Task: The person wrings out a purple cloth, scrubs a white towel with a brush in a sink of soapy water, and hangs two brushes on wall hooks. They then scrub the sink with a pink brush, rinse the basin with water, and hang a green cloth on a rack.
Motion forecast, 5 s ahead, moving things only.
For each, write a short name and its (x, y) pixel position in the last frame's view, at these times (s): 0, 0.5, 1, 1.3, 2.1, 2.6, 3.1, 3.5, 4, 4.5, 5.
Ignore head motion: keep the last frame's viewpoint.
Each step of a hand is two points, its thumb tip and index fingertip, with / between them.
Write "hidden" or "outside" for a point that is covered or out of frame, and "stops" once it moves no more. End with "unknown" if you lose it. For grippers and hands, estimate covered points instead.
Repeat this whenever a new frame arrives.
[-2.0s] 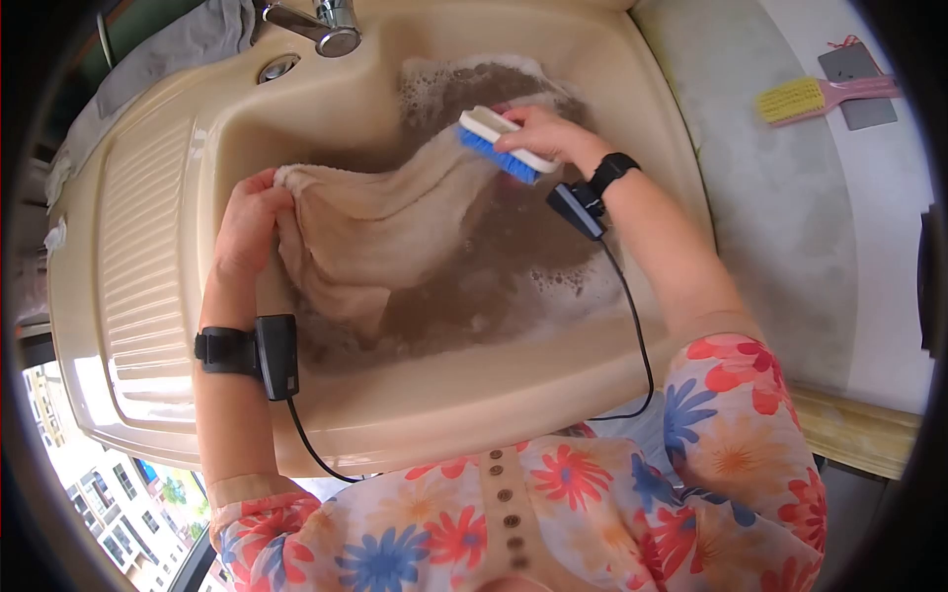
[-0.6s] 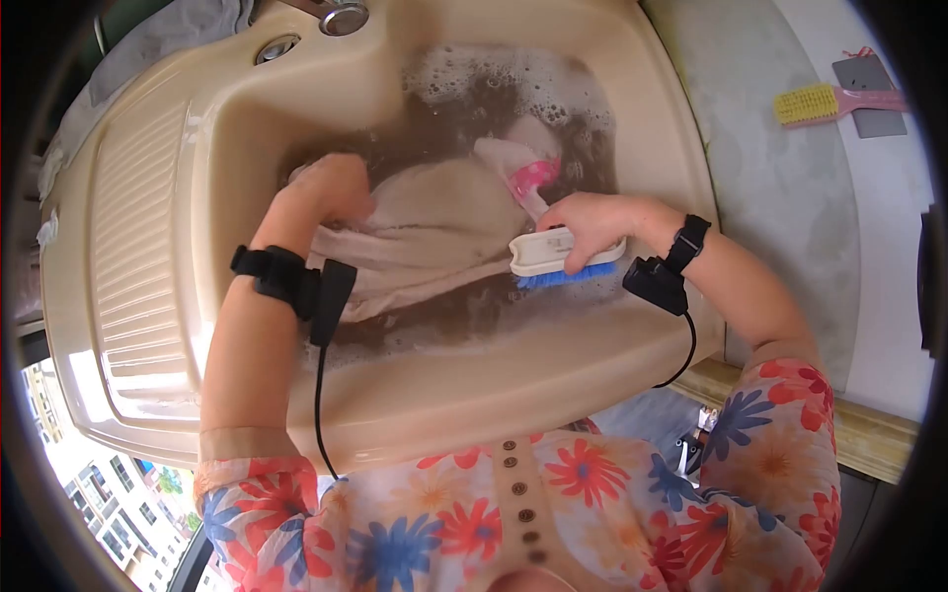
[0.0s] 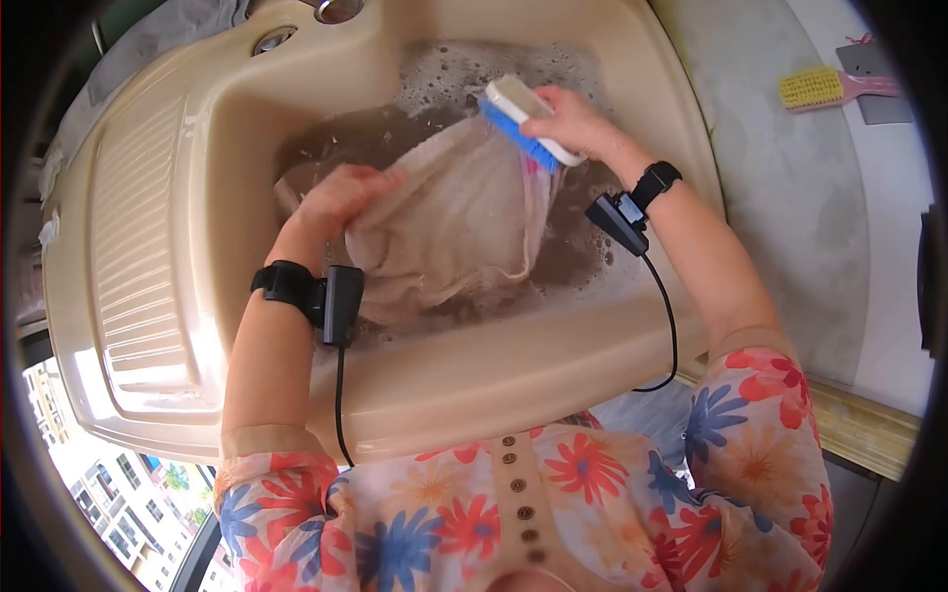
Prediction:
white towel with pink trim: (452, 215) (462, 182) (453, 170) (442, 207) (468, 192) (457, 232) (458, 238) (463, 230) (465, 210) (451, 243) (475, 240)
blue and white scrub brush: (529, 123) (415, 198) (421, 202) (552, 143) (506, 179) (459, 170) (438, 160) (439, 135) (462, 121) (456, 174) (497, 105)
left hand: (384, 179)/(383, 185) (368, 172)/(382, 179) (370, 162)/(384, 170) (372, 168)/(386, 177) (453, 147)/(446, 149) (424, 140)/(443, 140) (415, 129)/(440, 122) (422, 132)/(448, 128) (441, 136)/(469, 138) (417, 147)/(437, 144) (524, 173)/(517, 158)
right hand: (521, 135)/(526, 106) (412, 204)/(411, 162) (427, 197)/(426, 165) (545, 136)/(550, 113) (496, 161)/(495, 142) (452, 155)/(453, 129) (430, 145)/(431, 121) (432, 116)/(432, 101) (456, 102)/(460, 93) (446, 156)/(446, 130) (504, 84)/(485, 86)

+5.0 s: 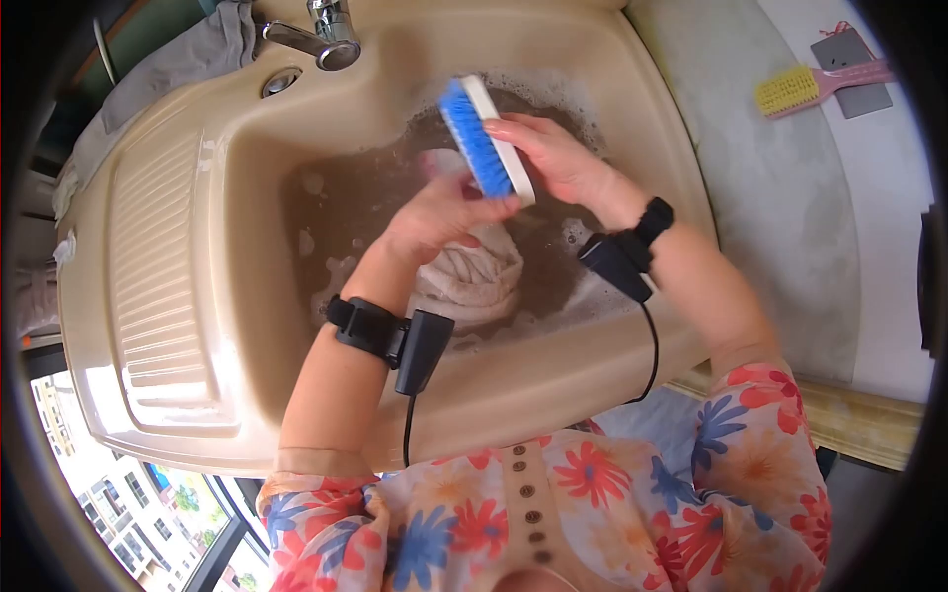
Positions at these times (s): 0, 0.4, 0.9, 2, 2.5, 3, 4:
white towel with pink trim: (471, 266) (458, 275) (501, 219) (500, 194) (490, 214) (430, 219) (489, 131)
blue and white scrub brush: (486, 141) (294, 166) (175, 211) (176, 218) stops
left hand: (512, 203)/(507, 189) (299, 196)/(295, 180) (163, 217)/(139, 201) (427, 278)/(422, 250) (395, 256)/(385, 205) (402, 192)/(405, 175) (382, 211)/(379, 188)
right hand: (489, 123)/(474, 124) (433, 189)/(440, 154) (536, 167)/(538, 151) (585, 75)/(588, 65) (480, 257)/(473, 242) (434, 191)/(422, 161) (528, 105)/(507, 82)

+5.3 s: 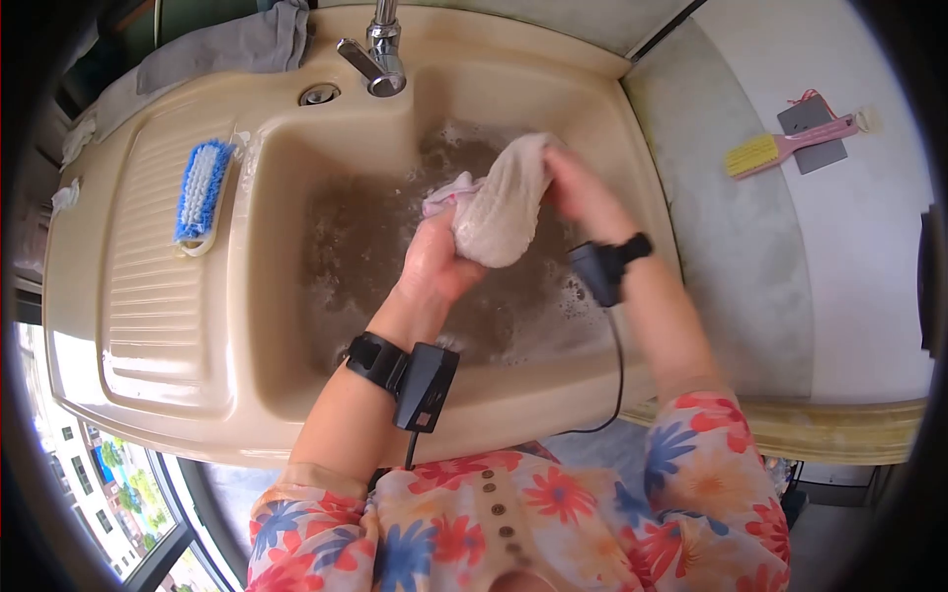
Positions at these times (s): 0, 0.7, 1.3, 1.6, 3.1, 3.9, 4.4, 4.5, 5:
white towel with pink trim: (499, 207) (528, 229) (505, 220) (538, 232) (520, 251) (455, 275) (385, 260) (370, 255) (151, 311)
pink brush with yellow bristles: (787, 145) (787, 145) (787, 145) (787, 145) (787, 145) (787, 145) (787, 145) (787, 145) (787, 121)
left hand: (474, 193)/(489, 180) (521, 207)/(540, 213) (505, 228)/(513, 228) (516, 215)/(556, 219) (532, 262)/(530, 244) (499, 341)/(503, 330) (340, 181)/(356, 162) (316, 180)/(336, 153) (79, 290)/(89, 247)
right hand: (538, 146)/(522, 149) (524, 155)/(512, 157) (520, 159)/(499, 158) (584, 156)/(537, 132) (505, 229)/(483, 231) (438, 267)/(432, 272) (500, 313)/(496, 308) (501, 319)/(490, 311) (743, 139)/(739, 131)

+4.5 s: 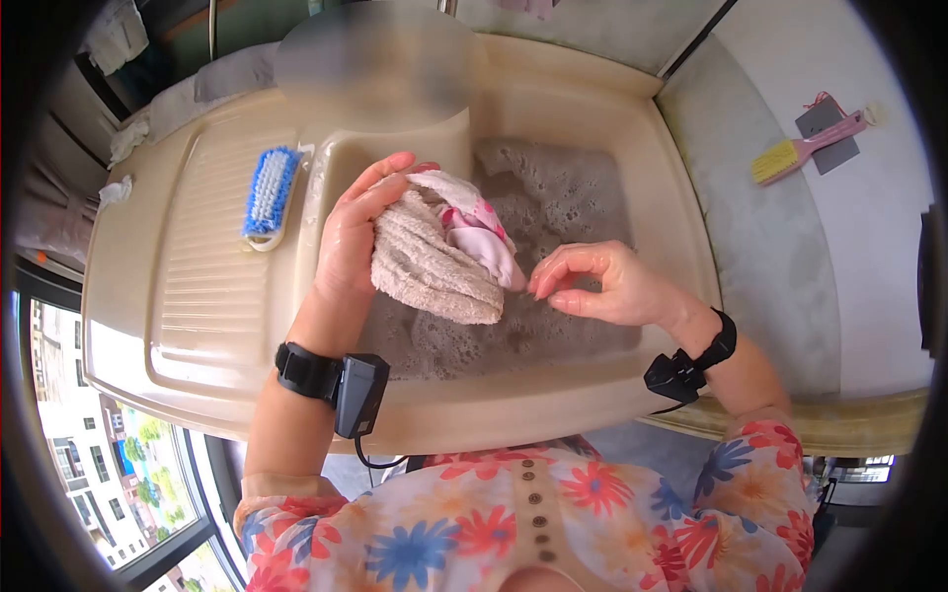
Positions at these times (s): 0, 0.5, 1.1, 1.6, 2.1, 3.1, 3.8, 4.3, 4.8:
white towel with pink trim: (441, 249) (221, 291) (237, 292) (229, 295) (235, 295) (225, 293) stops
pink brush with yellow bristles: (804, 148) (805, 126) (799, 125) (789, 110) (745, 145) (569, 267) (563, 250) (558, 264) (522, 240)
left hand: (399, 179)/(414, 158) (145, 265)/(156, 229) (172, 293)/(182, 265) (157, 346)/(169, 295) (152, 287)/(172, 259) (495, 286)/(493, 281) (455, 269)/(457, 256) (458, 271)/(459, 261) (444, 271)/(446, 258)
right hand: (558, 304)/(548, 297) (764, 145)/(760, 138) (798, 127)/(798, 127) (806, 115)/(797, 104) (856, 56)/(855, 46) (614, 283)/(586, 255) (579, 254)/(574, 249) (566, 271)/(558, 258) (535, 250)/(527, 241)

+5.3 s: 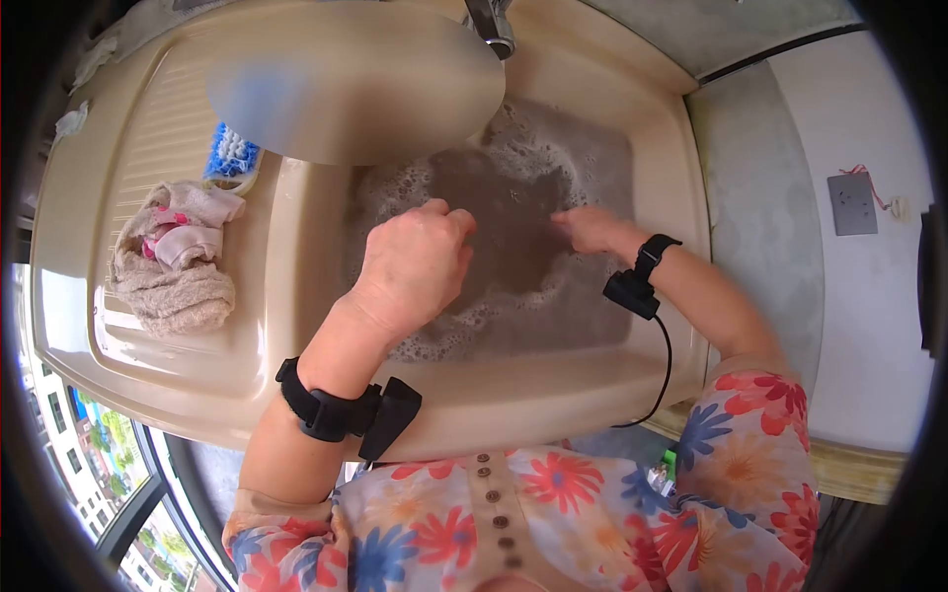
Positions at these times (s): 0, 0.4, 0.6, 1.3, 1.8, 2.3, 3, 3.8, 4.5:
pink brush with yellow bristles: (561, 221) (558, 245) (552, 251) (548, 210) (562, 239) (512, 242) (561, 254) (551, 288) (593, 237)
left hand: (459, 253)/(463, 236) (463, 255)/(469, 236) (474, 261)/(479, 244) (461, 254)/(470, 236) (455, 247)/(459, 230) (455, 252)/(464, 234) (455, 252)/(458, 235) (472, 264)/(483, 245) (453, 255)/(462, 233)
right hand: (573, 236)/(556, 221) (565, 262)/(557, 252) (552, 266)/(549, 251) (556, 222)/(546, 209) (575, 251)/(559, 241) (527, 255)/(508, 236) (570, 259)/(558, 251) (540, 278)/(539, 260) (596, 248)/(584, 230)

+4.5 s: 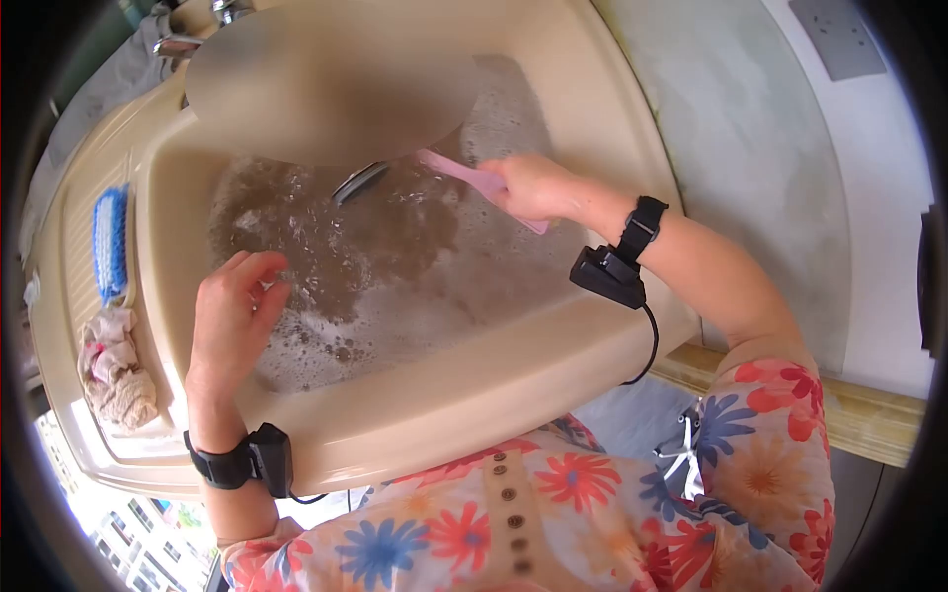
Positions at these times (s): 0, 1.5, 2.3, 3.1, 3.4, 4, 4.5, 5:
pink brush with yellow bristles: (486, 184) (477, 184) (439, 197) (422, 125) (473, 109) (537, 261) (511, 183) (426, 205)
round metal drain stopper: (360, 182) (180, 105) (160, 89) hidden hidden hidden hidden hidden
left hand: (275, 291)/(276, 264) (192, 118)/(184, 97) (270, 170)/(267, 144) (342, 322)/(346, 293) (246, 293)/(246, 268) (236, 310)/(232, 284) (230, 309)/(229, 286) (219, 302)/(216, 281)
right hand: (492, 196)/(475, 179) (510, 215)/(500, 191) (485, 222)/(461, 187) (465, 157)/(457, 144) (503, 120)/(492, 113) (539, 264)/(543, 263) (518, 195)/(512, 194) (435, 214)/(427, 211)

